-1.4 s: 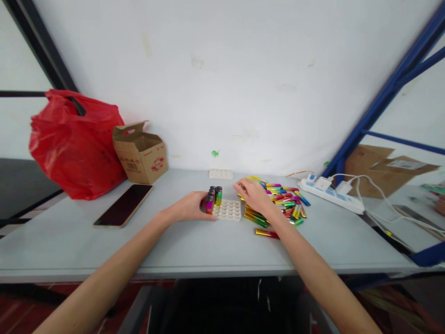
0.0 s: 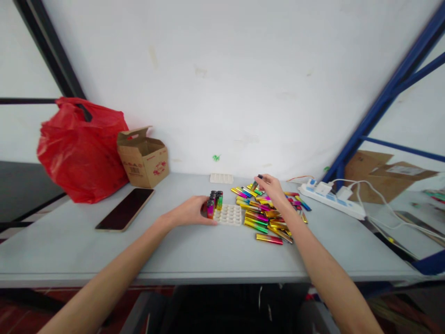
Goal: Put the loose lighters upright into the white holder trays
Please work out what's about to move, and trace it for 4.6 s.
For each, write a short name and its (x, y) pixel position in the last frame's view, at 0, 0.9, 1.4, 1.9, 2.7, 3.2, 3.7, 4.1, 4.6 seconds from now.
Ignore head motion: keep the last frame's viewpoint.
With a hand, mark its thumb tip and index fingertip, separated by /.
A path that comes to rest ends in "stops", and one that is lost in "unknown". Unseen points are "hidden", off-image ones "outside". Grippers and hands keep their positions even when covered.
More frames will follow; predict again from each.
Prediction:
blue and gold lighter: (257, 183) (244, 193) (227, 207) (220, 203) stops
green and gold lighter: hidden hidden hidden hidden (263, 192) (262, 189) (255, 186) (253, 187) (244, 189)
right hand: (256, 177)/(258, 181) (235, 189)/(240, 200) (222, 201)/(230, 210) (216, 210)/(224, 209) (258, 192)/(258, 195) (259, 191)/(259, 189) (256, 175)/(254, 178) (244, 182)/(250, 195) (237, 188)/(238, 197)

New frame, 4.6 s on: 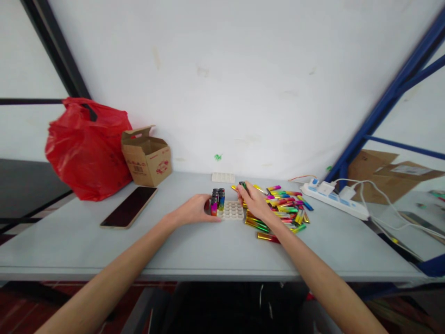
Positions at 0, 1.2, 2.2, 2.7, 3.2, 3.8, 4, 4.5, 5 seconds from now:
green and gold lighter: (245, 188) (221, 205) (222, 205) (221, 205) (221, 205) (221, 202) hidden hidden hidden
silver and gold lighter: hidden (265, 188) (250, 184) (250, 188) (243, 191) (224, 209) (221, 207) (219, 207) (216, 206)
right hand: (238, 187)/(240, 196) (262, 189)/(262, 186) (253, 176)/(250, 178) (243, 185)/(251, 198) (237, 189)/(239, 199) (221, 208)/(229, 214) (218, 210)/(226, 213) (275, 187)/(269, 184) (287, 191)/(286, 191)

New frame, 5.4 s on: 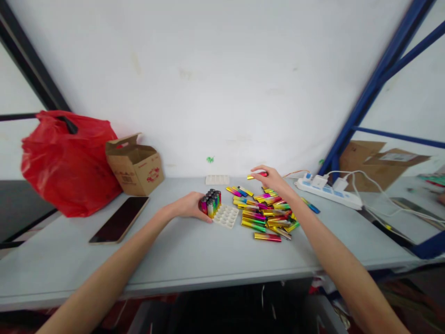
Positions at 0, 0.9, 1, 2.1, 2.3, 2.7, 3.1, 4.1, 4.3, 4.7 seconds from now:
red and gold lighter: (258, 175) (238, 193) (240, 194) (223, 200) stops
silver and gold lighter: hidden hidden hidden hidden hidden hidden (252, 192) (250, 185) (248, 185) (244, 187)
right hand: (251, 174)/(251, 173) (227, 189)/(237, 202) (229, 189)/(238, 201) (223, 205)/(225, 204) (229, 196)/(229, 197) (247, 194)/(246, 192) (248, 197)/(248, 192) (246, 181)/(246, 182) (244, 182)/(244, 182) (237, 183)/(244, 195)

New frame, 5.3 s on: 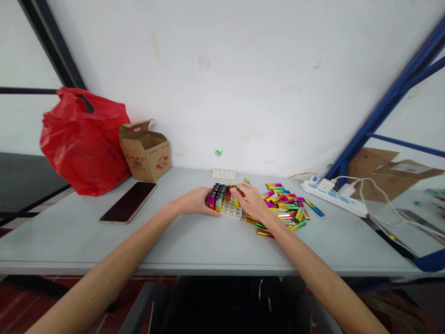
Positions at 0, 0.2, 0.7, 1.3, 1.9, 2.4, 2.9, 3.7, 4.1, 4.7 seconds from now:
silver and gold lighter: (238, 196) (231, 196) (229, 194) (228, 195) (229, 195) (228, 195) (228, 195) (228, 195) hidden hidden
magenta and gold lighter: hidden hidden hidden (272, 189) (262, 182) (251, 183) (252, 187) (242, 191) (230, 196) (228, 198)
right hand: (232, 189)/(238, 198) (228, 192)/(234, 199) (226, 198)/(232, 200) (271, 195)/(262, 191) (259, 181)/(256, 180) (246, 180)/(244, 186) (242, 183)/(250, 196) (235, 189)/(237, 197) (227, 201)/(229, 199) (243, 191)/(242, 187)

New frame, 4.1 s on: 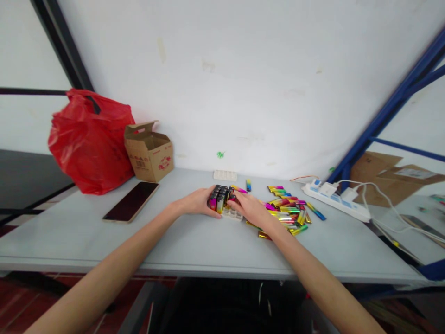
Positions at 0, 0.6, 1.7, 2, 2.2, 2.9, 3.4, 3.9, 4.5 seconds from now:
magenta and gold lighter: (240, 189) (241, 189) (252, 185) (249, 184) (249, 188) (246, 188) (232, 203) (229, 201) (228, 202)
right hand: (228, 202)/(230, 200) (244, 193)/(243, 189) (250, 179)/(250, 188) (246, 180)/(243, 185) (241, 185)/(247, 195) (241, 187)/(243, 195) (228, 204)/(234, 208) (227, 204)/(231, 201) (251, 191)/(249, 194)

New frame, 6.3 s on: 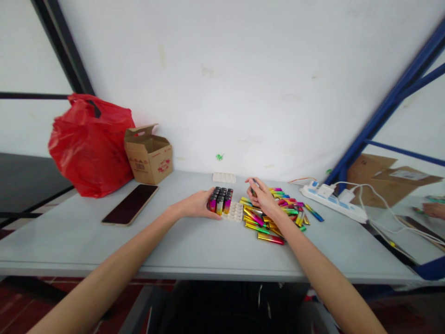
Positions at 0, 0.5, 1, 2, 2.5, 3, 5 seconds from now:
blue and gold lighter: (253, 188) (253, 190) (244, 193) (228, 201) (223, 205) stops
blue and gold lighter: hidden hidden hidden hidden hidden (254, 198) (245, 190)
right hand: (249, 181)/(246, 183) (251, 182)/(255, 197) (243, 186)/(238, 193) (225, 207)/(233, 212) (250, 199)/(248, 197) (252, 201)/(250, 200) (240, 189)/(238, 194)

